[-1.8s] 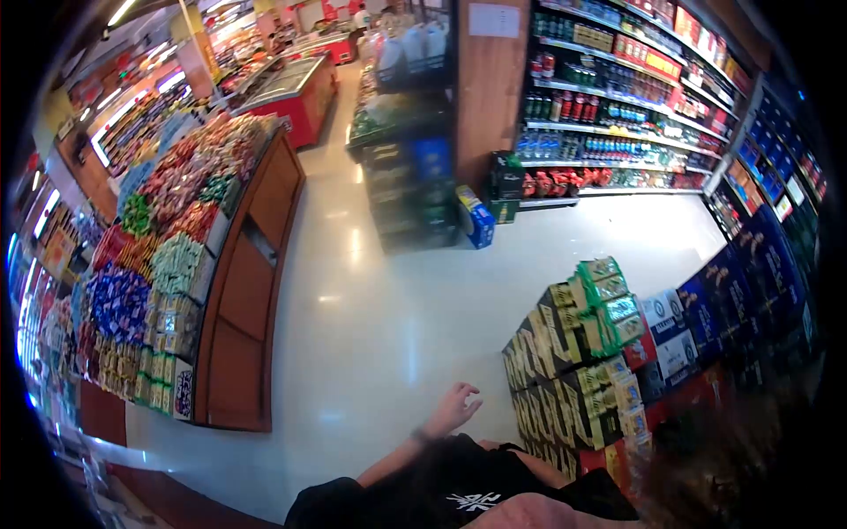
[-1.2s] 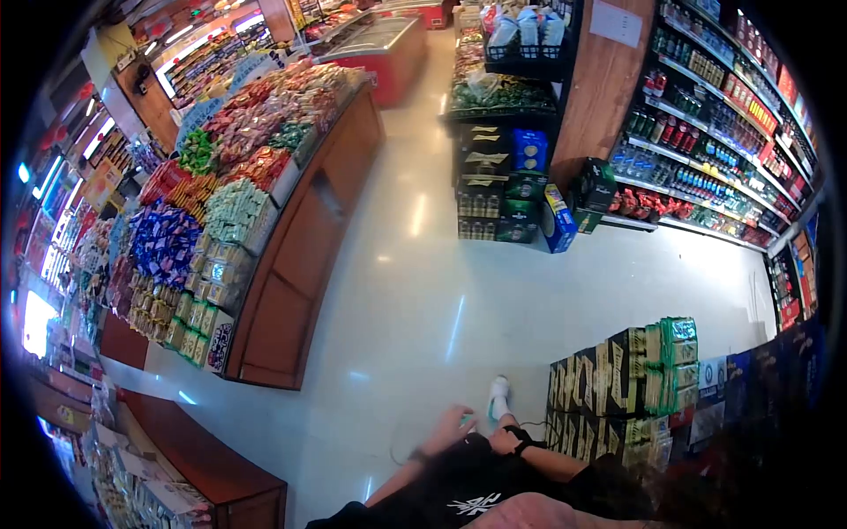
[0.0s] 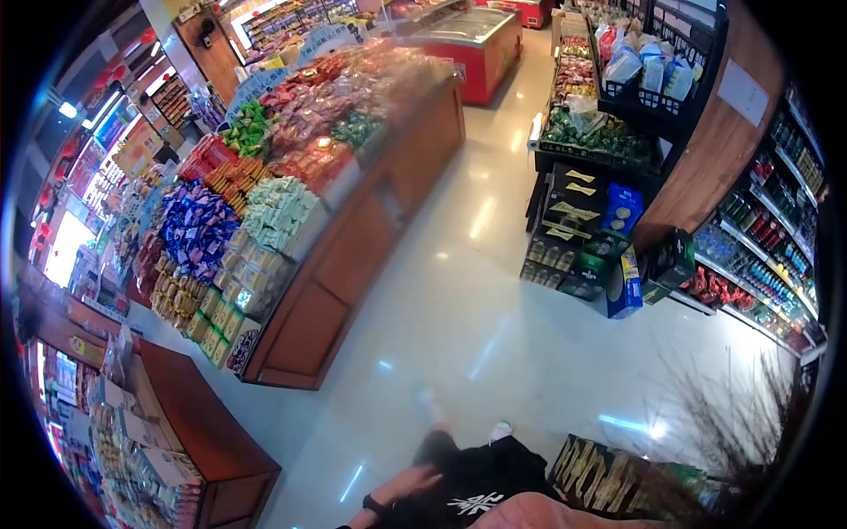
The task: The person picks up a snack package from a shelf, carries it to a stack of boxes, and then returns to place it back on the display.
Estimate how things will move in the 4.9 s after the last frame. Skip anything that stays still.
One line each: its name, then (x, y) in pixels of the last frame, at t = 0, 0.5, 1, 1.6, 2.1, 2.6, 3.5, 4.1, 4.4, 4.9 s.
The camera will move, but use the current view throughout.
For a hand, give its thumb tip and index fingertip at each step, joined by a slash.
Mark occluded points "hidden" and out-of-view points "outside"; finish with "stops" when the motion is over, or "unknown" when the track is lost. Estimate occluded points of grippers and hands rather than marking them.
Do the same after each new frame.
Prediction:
left hand: (439, 478)/(438, 471) (374, 406)/(371, 407) (310, 381)/(314, 372) (308, 318)/(311, 322) (263, 268)/(258, 274) (233, 245)/(231, 251) (255, 255)/(261, 258) (239, 268)/(239, 267) (227, 256)/(224, 263) (221, 252)/(220, 261)
right hand: (543, 473)/(543, 478) (500, 430)/(498, 438) (414, 342)/(420, 349) (321, 280)/(319, 281) (321, 269)/(323, 269) (300, 267)/(315, 267) (304, 255)/(309, 251) (234, 252)/(236, 248) (233, 244)/(235, 231) (224, 252)/(226, 246)

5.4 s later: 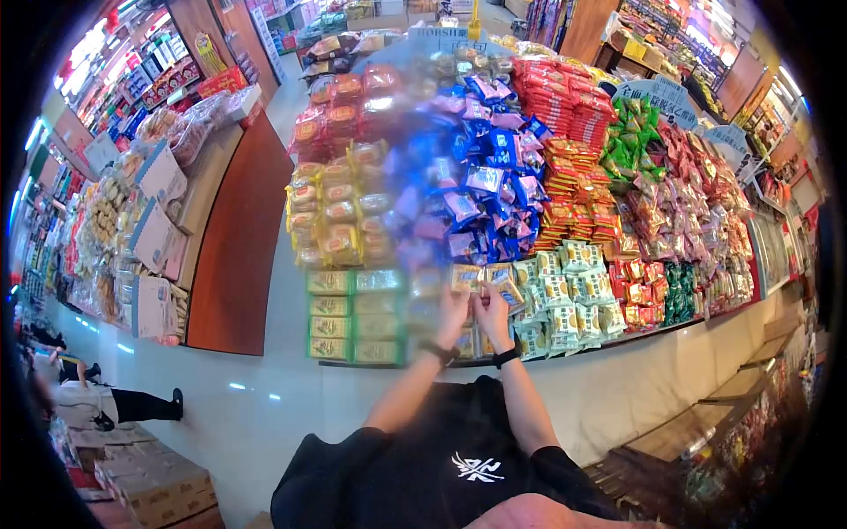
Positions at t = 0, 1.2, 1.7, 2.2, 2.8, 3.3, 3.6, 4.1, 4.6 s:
yellow cracker pack with blue label: (466, 278) (463, 287) (451, 296) (441, 327) (505, 419) (493, 518) outside outside outside
left hand: (469, 291)/(454, 281) (462, 291)/(452, 286) (446, 302)/(435, 294) (433, 334)/(432, 324) (504, 410)/(505, 413) (505, 520)/(502, 515) outside outside outside
right hand: (474, 297)/(480, 283) (498, 299)/(495, 278) (483, 300)/(487, 285) (440, 332)/(457, 313) (506, 425)/(530, 411) (509, 523)/(518, 520) outside outside outside

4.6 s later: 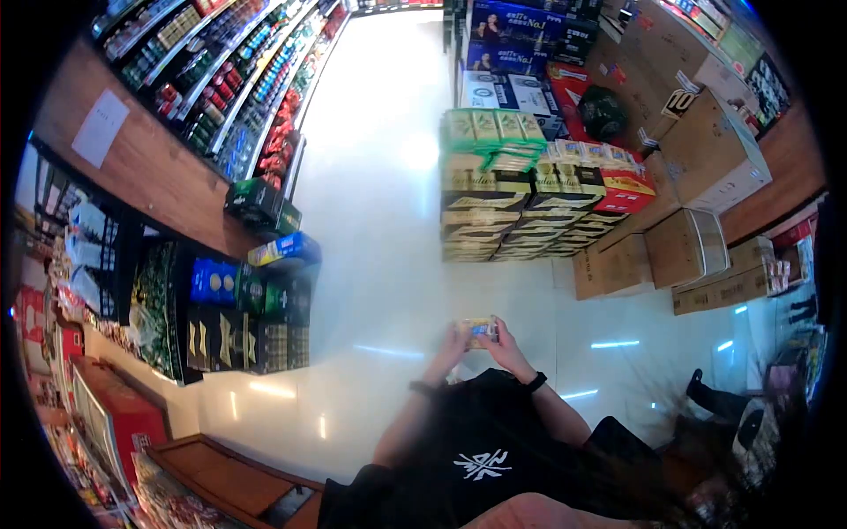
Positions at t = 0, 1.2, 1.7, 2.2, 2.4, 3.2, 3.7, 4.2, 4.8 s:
yellow cracker pack with blue label: (478, 332) (554, 274) (574, 262) (570, 218) (565, 198) (557, 176) (558, 177) (576, 181) (571, 177)
left hand: (469, 330)/(464, 324) (593, 255)/(584, 243) (630, 234)/(623, 226) (607, 187)/(596, 177) (599, 170)/(588, 159) (596, 148)/(581, 138) (600, 147)/(586, 135) (617, 158)/(604, 139) (615, 159)/(605, 140)
right hand: (479, 337)/(487, 317) (602, 262)/(605, 260) (625, 244)/(625, 243) (622, 179)/(621, 179) (611, 165)/(612, 163) (598, 145)/(600, 147) (603, 144)/(604, 145) (614, 151)/(615, 153) (618, 147)/(623, 144)

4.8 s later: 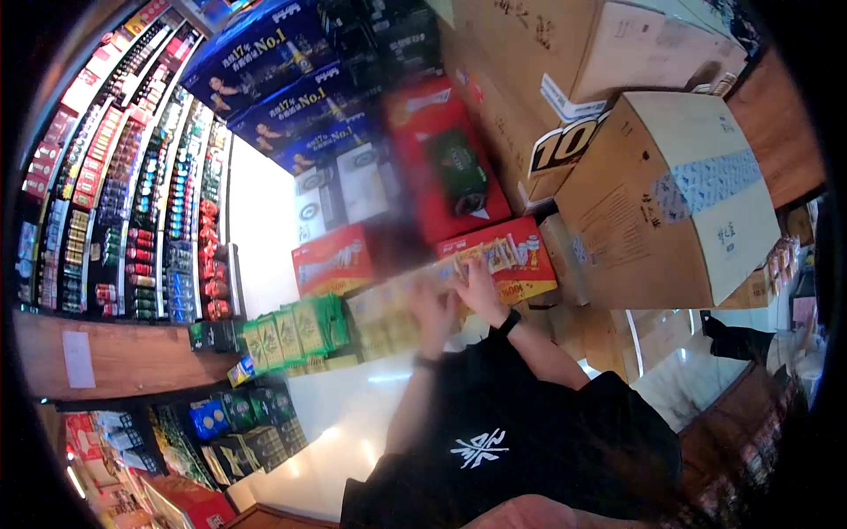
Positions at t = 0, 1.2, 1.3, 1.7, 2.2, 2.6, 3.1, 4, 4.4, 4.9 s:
left hand: (452, 296)/(428, 277) (494, 307)/(492, 299) (495, 318)/(493, 311) (424, 435)/(420, 431) outside/(415, 527) outside outside outside outside outside
right hand: (453, 277)/(465, 262) (500, 323)/(490, 306) (492, 334)/(482, 319) (444, 444)/(431, 432) outside outside outside outside outside outside

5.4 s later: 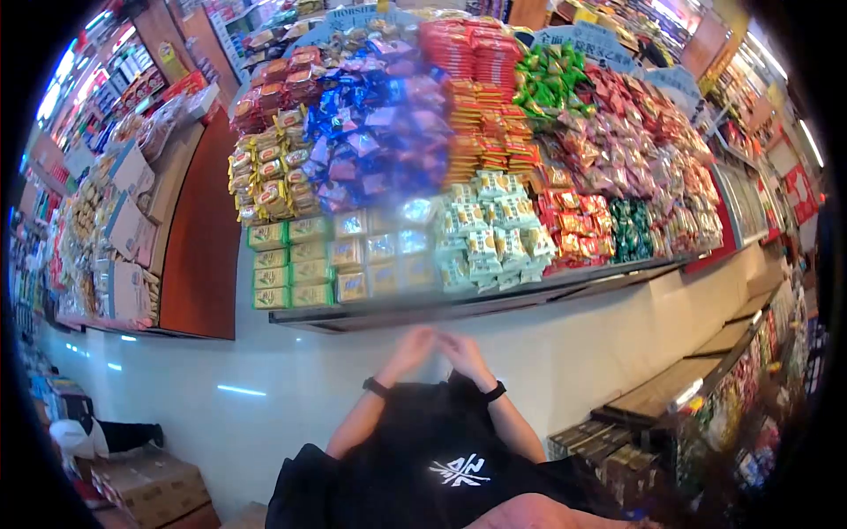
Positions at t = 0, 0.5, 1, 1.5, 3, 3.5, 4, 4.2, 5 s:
yellow cracker pack with blue label: (417, 210) (417, 210) (414, 207) (418, 214) (411, 218) (404, 243) (413, 280) (420, 340) (389, 501)
left hand: (434, 339)/(434, 328) (420, 298)/(414, 288) (402, 236)/(395, 220) (401, 217)/(394, 211) (396, 214)/(401, 214) (388, 240)/(397, 235) (401, 281)/(409, 271) (410, 359)/(424, 352) (389, 504)/(396, 501)
right hand: (440, 343)/(438, 333) (435, 292)/(437, 277) (412, 220)/(413, 221) (417, 216)/(428, 216) (405, 225)/(419, 219) (407, 242)/(413, 245) (416, 291)/(418, 294) (424, 354)/(422, 351) (380, 512)/(381, 508)

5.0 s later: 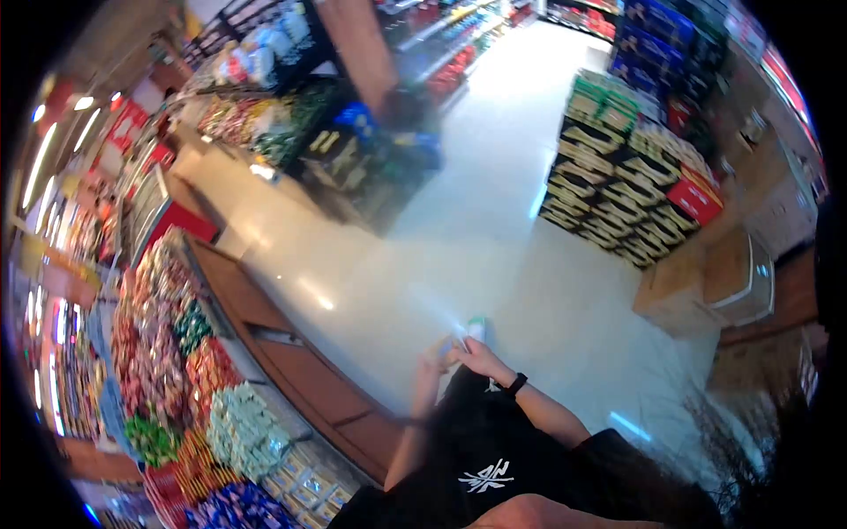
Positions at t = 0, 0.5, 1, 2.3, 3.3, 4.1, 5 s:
yellow cracker pack with blue label: (447, 348) (507, 287) (575, 235) (678, 181) (689, 135) (686, 136) (659, 121)
left hand: (436, 353)/(439, 344) (498, 284)/(495, 281) (567, 231)/(558, 221) (671, 182)/(665, 180) (687, 136)/(681, 133) (684, 139)/(676, 131) (657, 121)/(649, 118)
right hand: (453, 349)/(459, 347) (507, 289)/(511, 293) (578, 238)/(578, 238) (684, 184)/(684, 186) (694, 141)/(696, 143) (692, 140)/(695, 144) (665, 131)/(668, 128)

